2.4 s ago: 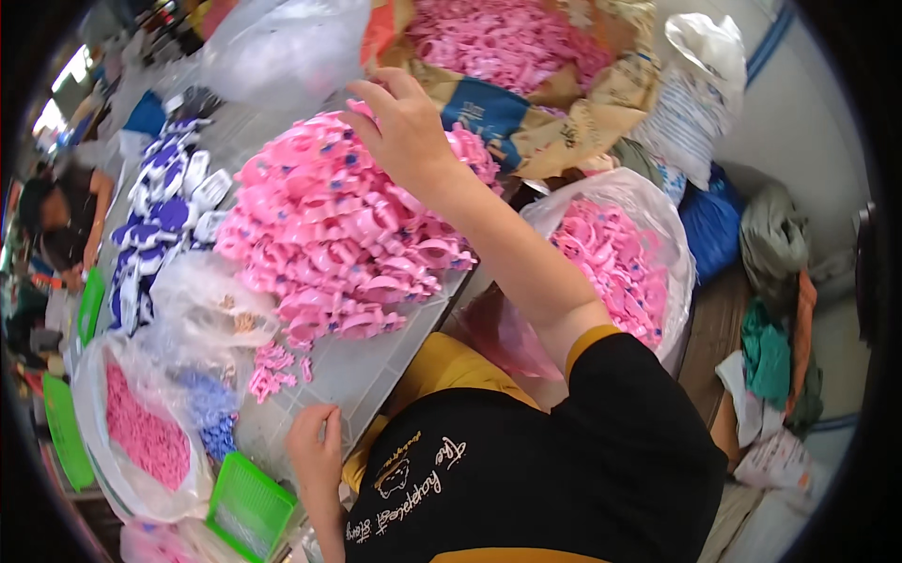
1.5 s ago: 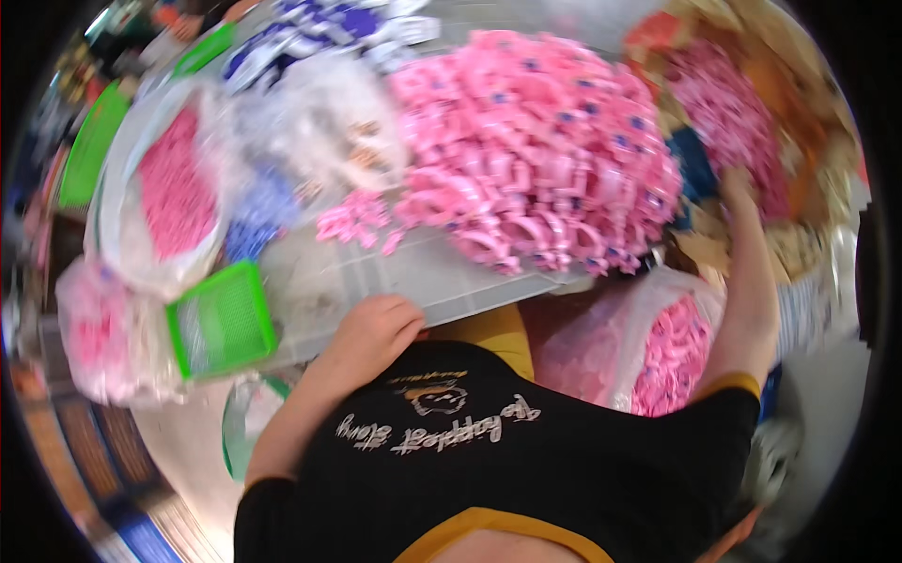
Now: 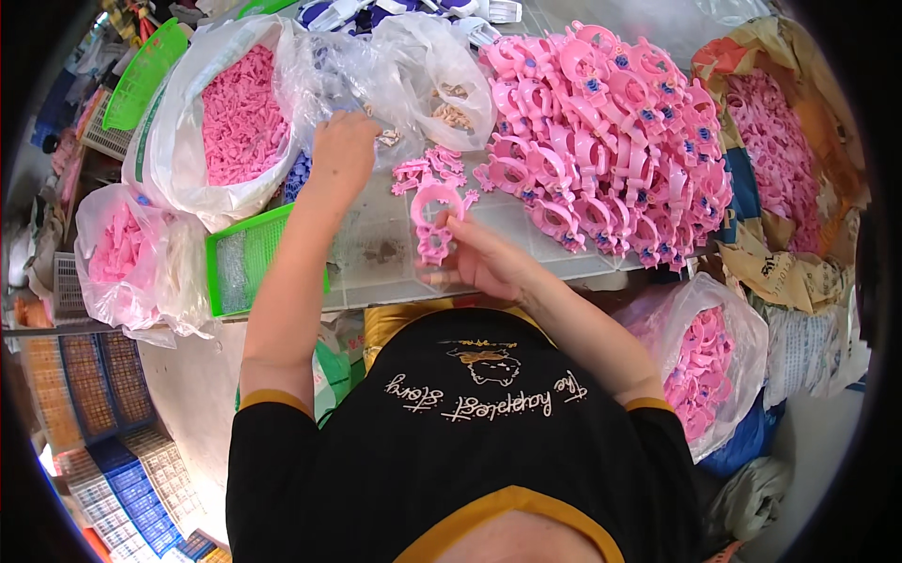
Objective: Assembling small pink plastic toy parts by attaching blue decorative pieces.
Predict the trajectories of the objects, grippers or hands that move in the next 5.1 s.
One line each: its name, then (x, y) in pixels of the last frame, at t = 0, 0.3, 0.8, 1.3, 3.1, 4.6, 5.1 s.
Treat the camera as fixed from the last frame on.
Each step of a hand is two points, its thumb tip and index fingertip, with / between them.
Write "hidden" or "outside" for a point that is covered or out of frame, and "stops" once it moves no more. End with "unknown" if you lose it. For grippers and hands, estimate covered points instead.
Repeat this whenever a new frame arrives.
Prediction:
pink bunny-shaped toy frame: (435, 218) (475, 206) (467, 201) (472, 201) stops
small blue plastic piece: hidden hidden (377, 188) (465, 222) (468, 218) stops
tiny copper spring: hidden hidden hidden hidden hidden (455, 129) (484, 194)
left hand: (367, 134)/(369, 129) (332, 152)/(331, 143) (373, 197)/(376, 182) (458, 223)/(454, 203) (457, 217)/(457, 204) (452, 119)/(457, 114) (473, 204)/(475, 191)
right hand: (453, 217)/(433, 226) (473, 228)/(461, 209) (475, 226)/(465, 201) (467, 232)/(462, 196) (475, 224)/(465, 198) (488, 211)/(475, 196) (492, 207)/(472, 197)

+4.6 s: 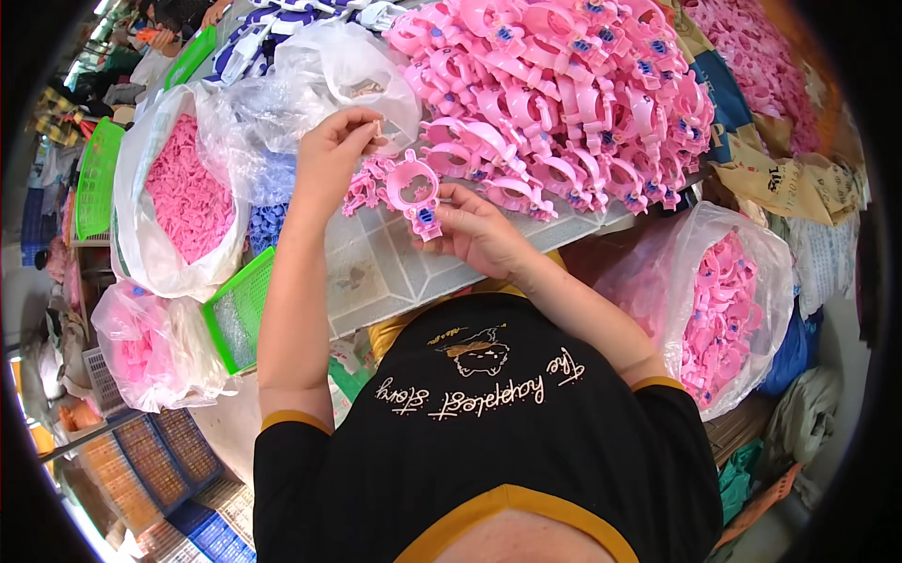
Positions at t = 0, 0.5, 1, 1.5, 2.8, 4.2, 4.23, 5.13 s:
pink bunny-shaped toy frame: (414, 191) (416, 197) (418, 198) (418, 199) (416, 211) (437, 278) (436, 284) (424, 298)
tiny copper spring: (378, 132) (422, 195) (426, 200) (427, 199) hidden hidden hidden hidden
small pink plastic clip: hidden hidden hidden hidden hidden (390, 227) (395, 228) (418, 244)
left hand: (370, 125)/(376, 116) (413, 209)/(412, 195) (416, 210)/(416, 198) (409, 213)/(420, 195) (415, 228)/(413, 215) (369, 231)/(370, 219) (378, 237)/(380, 221) (412, 251)/(411, 237)
right hand: (437, 207)/(422, 194) (441, 201)/(420, 195) (445, 193)/(417, 195) (448, 191)/(416, 198) (438, 217)/(421, 208) (450, 257)/(446, 235) (450, 262)/(444, 244) (448, 284)/(438, 272)

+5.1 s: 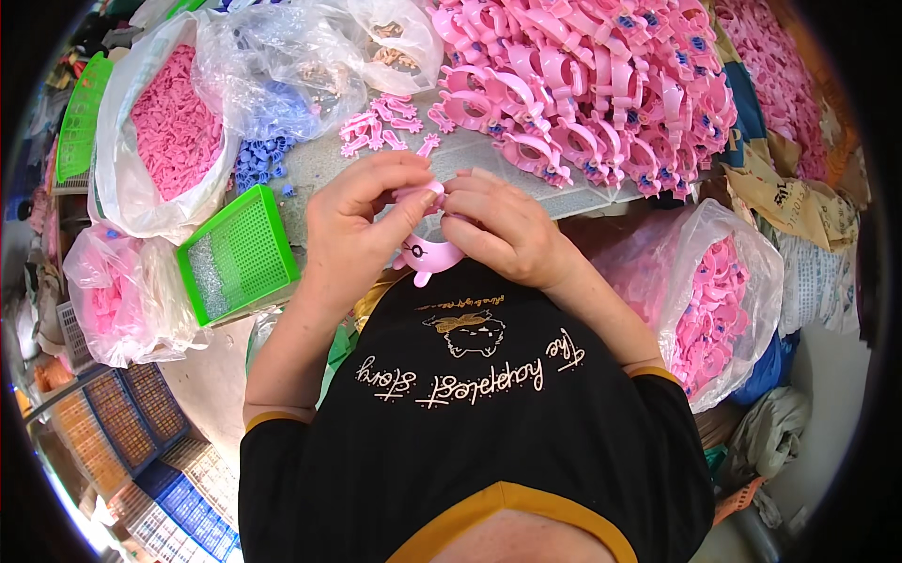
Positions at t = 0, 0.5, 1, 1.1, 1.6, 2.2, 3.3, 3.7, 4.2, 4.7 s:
pink bunny-shaped toy frame: (430, 249) (425, 257) (434, 167) (432, 170) (422, 217) (430, 201) outside outside outside outside
small pink plastic clip: hidden hidden (355, 141) (354, 143) (435, 176) (432, 166) hidden hidden hidden hidden
left hand: (425, 195)/(425, 179) (420, 199)/(422, 186) (350, 146)/(347, 140) (352, 147)/(349, 139) (413, 186)/(422, 164) (423, 198)/(433, 173) (419, 214)/(423, 203) (422, 213)/(424, 203) (415, 221)/(416, 211) (425, 235)/(424, 227)
right hand: (457, 236)/(450, 220) (450, 236)/(439, 225) (449, 185)/(441, 150) (452, 184)/(443, 149) (461, 216)/(436, 199) (461, 217)/(440, 192) outside outside (755, 71)/(762, 63) (761, 81)/(764, 84)

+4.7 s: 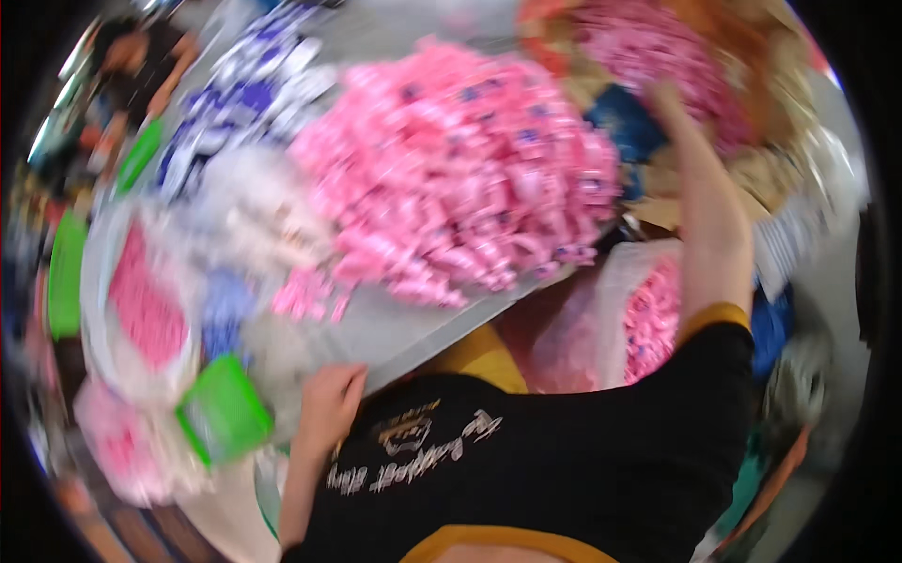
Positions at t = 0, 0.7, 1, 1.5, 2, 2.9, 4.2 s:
pink bunny-shaped toy frame: hidden (692, 81) (470, 264) (337, 314) (327, 311) stops
small blue plastic piece: hidden hidden hidden hidden (267, 342) (342, 322) (333, 329)
left hand: (362, 376)/(361, 369) (253, 307)/(253, 299) (254, 267)/(257, 256) (236, 278)/(239, 267) (266, 348)/(267, 340) (255, 294)/(249, 285) (322, 333)/(317, 326)
right hand: (655, 82)/(660, 82) (698, 98)/(684, 77) (483, 317)/(435, 238) (338, 331)/(325, 303) (341, 330)/(328, 308) (346, 321)/(333, 308) (342, 332)/(331, 310)

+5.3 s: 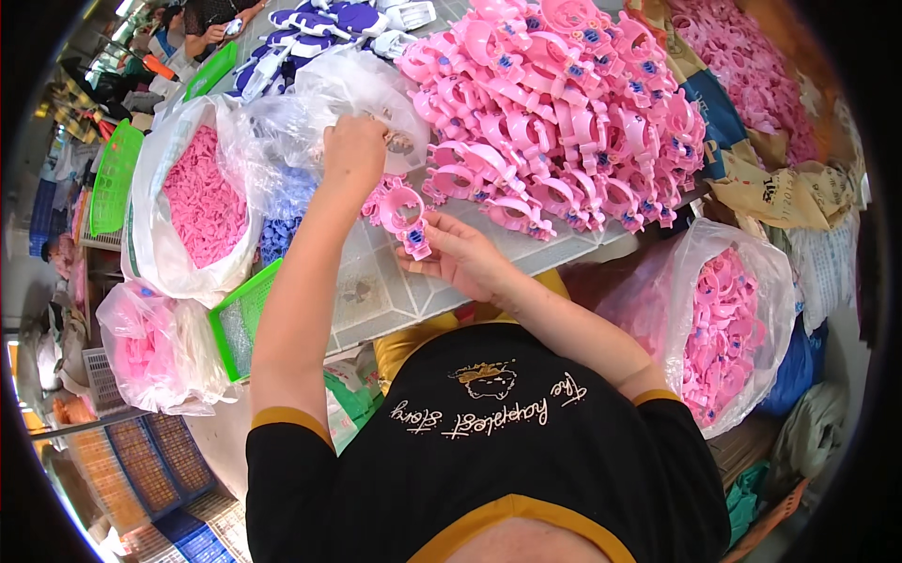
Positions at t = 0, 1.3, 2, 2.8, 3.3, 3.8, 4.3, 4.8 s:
pink bunny-shaped toy frame: (406, 217) (411, 236) (398, 235) (430, 237) (436, 268) (428, 301) (425, 302) (440, 241)
small blue plastic piece: (416, 236) (415, 247) (412, 258) hidden hidden hidden hidden hidden
left hand: (379, 135)/(377, 129) (398, 238)/(405, 228) (358, 231)/(363, 220) (371, 212)/(369, 208) (385, 220)/(377, 213) (421, 266)/(420, 256) (420, 270)/(425, 264) (388, 226)/(396, 210)
right hand: (425, 226)/(408, 218) (430, 228)/(403, 235) (419, 240)/(398, 243) (426, 254)/(430, 244) (451, 267)/(443, 249) (452, 294)/(438, 279) (449, 297)/(429, 279) (451, 262)/(447, 230)

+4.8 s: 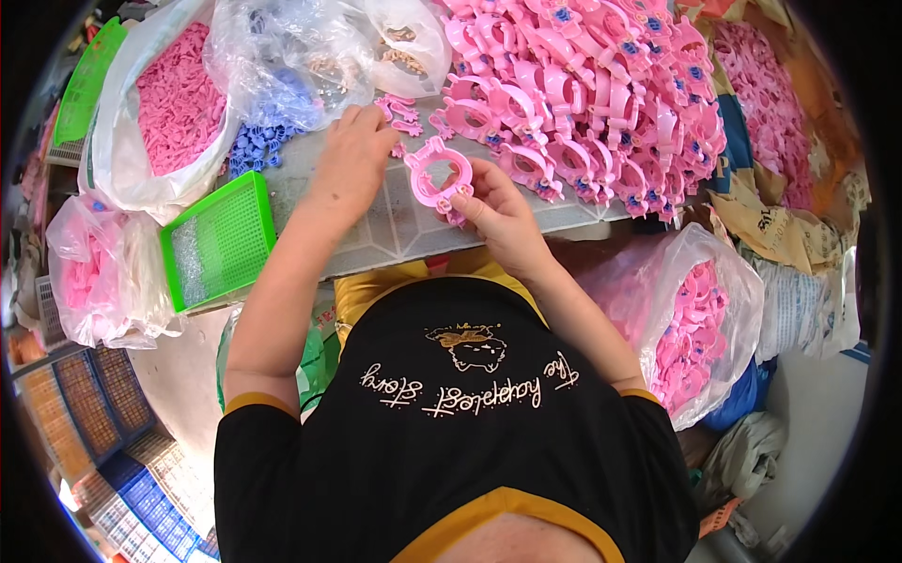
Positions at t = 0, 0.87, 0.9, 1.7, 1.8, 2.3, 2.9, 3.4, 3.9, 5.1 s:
pink bunny-shaped toy frame: (440, 176) (428, 220) (427, 220) (614, 9) (634, 3) (600, 0) outside outside stops
small blue plastic piece: hidden hidden hidden hidden (628, 28) (644, 34) (596, 13) (582, 14) stops
small pink plastic clip: (396, 148) (436, 185) (435, 185) hidden hidden hidden hidden hidden hidden hidden
left hand: (383, 150)/(395, 134) (422, 201)/(428, 185) (421, 201)/(428, 186) (393, 193)/(393, 177) (405, 207)/(407, 196) (415, 219)/(417, 210) (429, 225)/(431, 217) (418, 220)/(421, 212) (417, 230)/(418, 223) (261, 145)/(262, 142)
right hand: (450, 201)/(450, 167) (458, 232)/(437, 209) (458, 231)/(437, 209) (674, 54)/(692, 40) (691, 37)/(707, 28) (665, 9)/(677, 4) (655, 4)/(662, 6) (738, 40)/(743, 40) (740, 121)/(739, 117) (634, 184)/(557, 156)

